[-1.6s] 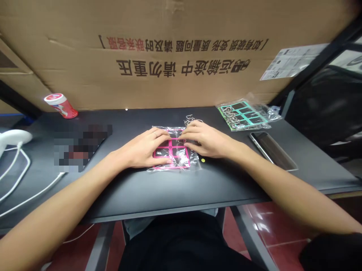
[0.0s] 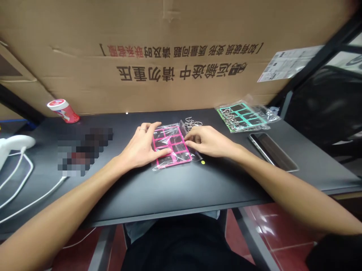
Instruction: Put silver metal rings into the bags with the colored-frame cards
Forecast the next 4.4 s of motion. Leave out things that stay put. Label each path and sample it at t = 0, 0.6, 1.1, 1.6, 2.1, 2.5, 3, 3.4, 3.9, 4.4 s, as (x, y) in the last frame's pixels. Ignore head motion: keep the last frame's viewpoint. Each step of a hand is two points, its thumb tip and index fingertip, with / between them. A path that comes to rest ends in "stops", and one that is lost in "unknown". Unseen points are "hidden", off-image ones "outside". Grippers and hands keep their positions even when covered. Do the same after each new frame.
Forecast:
pink-framed card: (171, 146) (174, 119) (174, 126) (168, 124) stops
clear plastic bag: (173, 147) (163, 130) (141, 124) (133, 122) (135, 119) (131, 127) stops
teal-framed card: (242, 117) (242, 117) (242, 117) (242, 117) (239, 115) (227, 95) (178, 141) (175, 150) (172, 150) (171, 153)
clear plastic bag: (245, 114) (245, 114) (245, 114) (245, 114) (242, 113) (231, 90) (179, 140) (179, 149) (176, 150) (173, 153)
bunch of silver metal rings: (230, 119) (230, 119) (230, 119) (230, 119) (229, 117) (214, 111) (171, 153) (164, 161) (165, 164) (166, 168)
left hand: (171, 152)/(161, 124) (158, 128)/(150, 114) (147, 129)/(142, 121) (144, 132)/(144, 128) (150, 130)/(149, 124) (167, 142)/(168, 129) (170, 135)/(170, 129) (167, 138)/(169, 131) (166, 138)/(168, 134) (170, 157)/(167, 143)
right hand: (186, 143)/(185, 143) (190, 123)/(197, 126) (189, 135)/(189, 128) (192, 131)/(182, 129) (257, 107)/(258, 109) (244, 81)/(247, 84) (199, 131)/(201, 130) (194, 149)/(194, 147) (184, 145)/(192, 145) (182, 170)/(176, 162)

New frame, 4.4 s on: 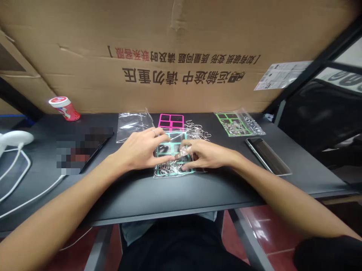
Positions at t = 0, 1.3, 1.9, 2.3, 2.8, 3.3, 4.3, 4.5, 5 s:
teal-framed card: (173, 154) (176, 159) (177, 159) (177, 158) stops
clear plastic bag: (175, 154) (178, 160) (181, 159) (180, 159) (180, 159) (183, 161) stops
bunch of silver metal rings: (169, 168) (168, 174) (168, 174) (168, 175) (168, 174) (171, 175) stops
left hand: (172, 157)/(168, 144) (172, 161)/(169, 162) stops
right hand: (183, 171)/(177, 163) (186, 172)/(182, 166) (196, 150)/(194, 148) (200, 166)/(200, 164) (189, 164)/(183, 160) (184, 174)/(183, 169) (195, 164)/(188, 160) (201, 165)/(193, 160) (204, 137)/(200, 135)

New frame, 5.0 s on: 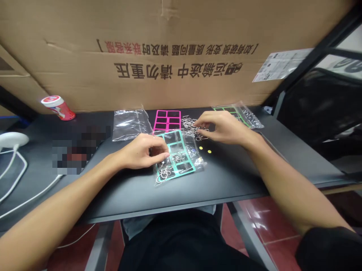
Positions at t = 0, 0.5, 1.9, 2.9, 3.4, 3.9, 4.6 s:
right hand: (200, 132)/(196, 131) (184, 160)/(181, 159) (181, 161)/(178, 162) (179, 172)/(166, 169) (185, 166)/(179, 164) (194, 146)/(195, 149) (178, 173)/(165, 168)

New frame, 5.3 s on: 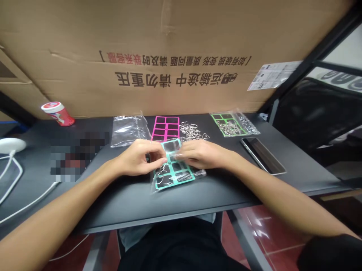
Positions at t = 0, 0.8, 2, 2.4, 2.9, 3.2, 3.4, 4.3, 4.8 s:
teal-framed card: (172, 164) (173, 163) (173, 166) (172, 165) (172, 164) (170, 166) (172, 167) (179, 165) (180, 160)
clear plastic bag: (175, 165) (176, 164) (176, 166) (175, 166) (175, 165) (172, 167) (174, 167) (182, 167) (183, 161)
right hand: (183, 159)/(176, 163) (196, 141)/(196, 141) (190, 154)/(187, 159) (190, 159)/(187, 159) (190, 150)/(186, 152) (177, 168)/(161, 165) (175, 166)/(168, 167) (202, 171)/(201, 171) (209, 155)/(206, 156)

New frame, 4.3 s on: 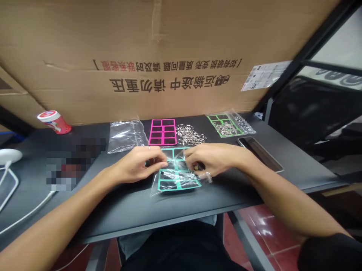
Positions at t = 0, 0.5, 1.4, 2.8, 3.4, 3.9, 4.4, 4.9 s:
teal-framed card: (177, 169) (177, 164) (168, 137) (169, 129) (164, 136) stops
clear plastic bag: (179, 171) (180, 165) (172, 138) (119, 131) (124, 134) stops
green-framed card: (225, 126) (225, 126) (225, 126) (225, 126) (225, 126) (225, 125) (225, 116) (171, 144)
clear plastic bag: (230, 124) (230, 124) (230, 124) (230, 124) (227, 124) (226, 123) (222, 115) (172, 142)
bunch of silver metal rings: (226, 129) (226, 129) (226, 129) (226, 129) (226, 129) (227, 129) (226, 126) (175, 163)
left hand: (166, 165)/(165, 166) (164, 164)/(164, 165) (157, 141)/(144, 121) (108, 127)/(87, 107) (154, 150)/(156, 149) (149, 146)/(153, 146) (149, 147)/(153, 147) (164, 143)/(166, 137)
right hand: (200, 174)/(199, 174) (206, 158)/(202, 159) (188, 137)/(193, 137) (182, 135)/(181, 124) (224, 120)/(235, 117) (222, 124)/(232, 124) (225, 112)/(229, 110) (188, 134)/(189, 123)

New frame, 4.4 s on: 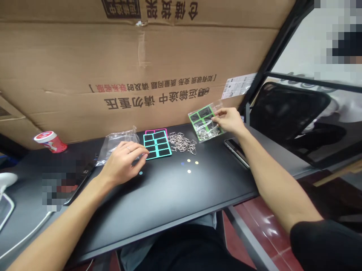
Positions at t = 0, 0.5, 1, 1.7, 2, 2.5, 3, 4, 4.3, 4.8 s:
green-framed card: (205, 123) (161, 151) (157, 156) (162, 180) (161, 181) (165, 180) stops
clear plastic bag: (208, 122) (162, 150) (158, 155) (164, 180) (165, 182) (166, 181) stops
bunch of silver metal rings: (208, 132) (166, 167) (161, 171) (167, 197) (167, 196) (168, 187) (170, 178) (168, 179) (168, 179) (170, 176)
left hand: (145, 157)/(148, 156) (157, 151)/(159, 146) (159, 158)/(155, 152) (155, 168)/(131, 180) (164, 189)/(155, 170) (163, 178)/(157, 181) (162, 182)/(156, 183) stops
right hand: (210, 119)/(213, 117) (177, 141)/(178, 132) (176, 157)/(180, 147) (180, 179)/(180, 167) (176, 179)/(173, 175) (186, 185)/(175, 178) (187, 177)/(182, 172) (184, 138)/(181, 138) (187, 143)/(179, 142) (177, 183)/(175, 180)

